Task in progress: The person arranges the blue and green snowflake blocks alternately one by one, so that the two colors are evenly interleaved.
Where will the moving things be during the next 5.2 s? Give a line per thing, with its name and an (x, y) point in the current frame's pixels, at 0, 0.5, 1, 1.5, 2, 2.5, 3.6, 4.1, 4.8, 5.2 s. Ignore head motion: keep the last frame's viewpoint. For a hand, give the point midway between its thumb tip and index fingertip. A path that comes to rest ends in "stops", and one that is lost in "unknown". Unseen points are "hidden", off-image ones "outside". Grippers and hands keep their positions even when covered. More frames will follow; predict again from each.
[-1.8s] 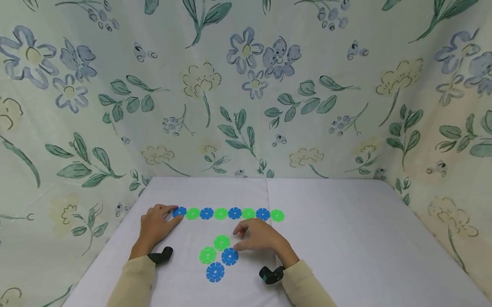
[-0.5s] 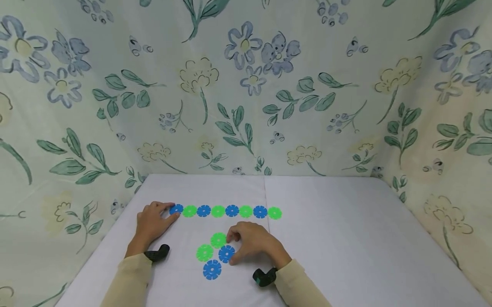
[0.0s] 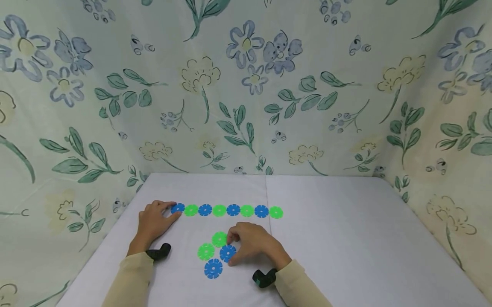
blue snowflake block: (228, 253) (228, 253) (228, 255) (228, 256) (229, 256) (230, 251) (238, 224) (250, 210) (264, 202) (274, 198)
right hand: (232, 256) (232, 256) (232, 257) (232, 258) (232, 258) (234, 253) (242, 226) (256, 213) (269, 204) (279, 200)

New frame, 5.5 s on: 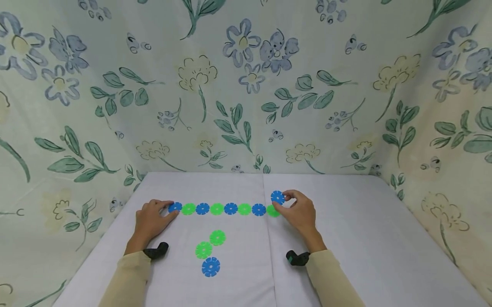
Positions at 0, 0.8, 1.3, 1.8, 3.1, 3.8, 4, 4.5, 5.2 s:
blue snowflake block: (278, 198) (287, 205) (288, 208) stops
right hand: (283, 200) (292, 207) (293, 210) (293, 211) (293, 213) (292, 214) (292, 214) (292, 207) (276, 191)

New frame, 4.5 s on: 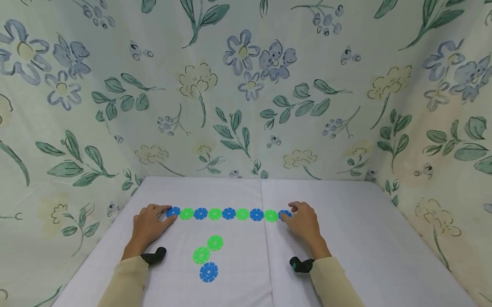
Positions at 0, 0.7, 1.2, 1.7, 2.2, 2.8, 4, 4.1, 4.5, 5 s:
right hand: (290, 211) (274, 195) (259, 193) (245, 200) (233, 208) (226, 217) (218, 236) (218, 237) (218, 240) (218, 243)

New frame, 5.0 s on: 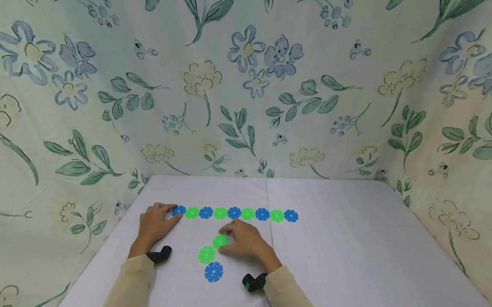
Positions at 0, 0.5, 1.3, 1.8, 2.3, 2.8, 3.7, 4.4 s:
green snowflake block: (221, 242) (221, 242) (221, 243) (221, 242) (221, 242) (221, 242) (222, 238) (234, 220)
right hand: (223, 243) (223, 243) (224, 244) (225, 244) (224, 244) (224, 243) (224, 240) (238, 222)

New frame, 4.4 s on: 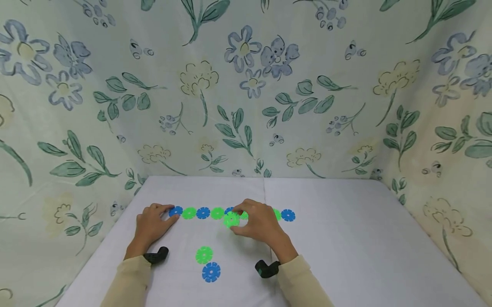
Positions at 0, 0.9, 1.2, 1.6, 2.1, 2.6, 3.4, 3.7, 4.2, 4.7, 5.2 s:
green snowflake block: (231, 220) (255, 207) (268, 202) (280, 199) (293, 199) (305, 200) (306, 209) (305, 212) (303, 215) stops
right hand: (235, 221) (260, 209) (273, 204) (285, 202) (300, 201) (311, 202) (312, 210) (312, 213) (310, 216) stops

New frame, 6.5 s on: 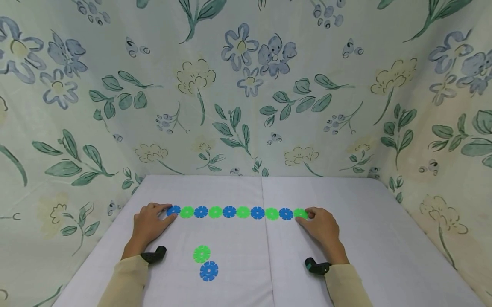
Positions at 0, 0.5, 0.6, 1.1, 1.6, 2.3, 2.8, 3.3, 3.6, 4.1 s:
right hand: (307, 217) (308, 213) (308, 212) (306, 202) (293, 195) (259, 205) (235, 220) (217, 240) (211, 252) (210, 266)

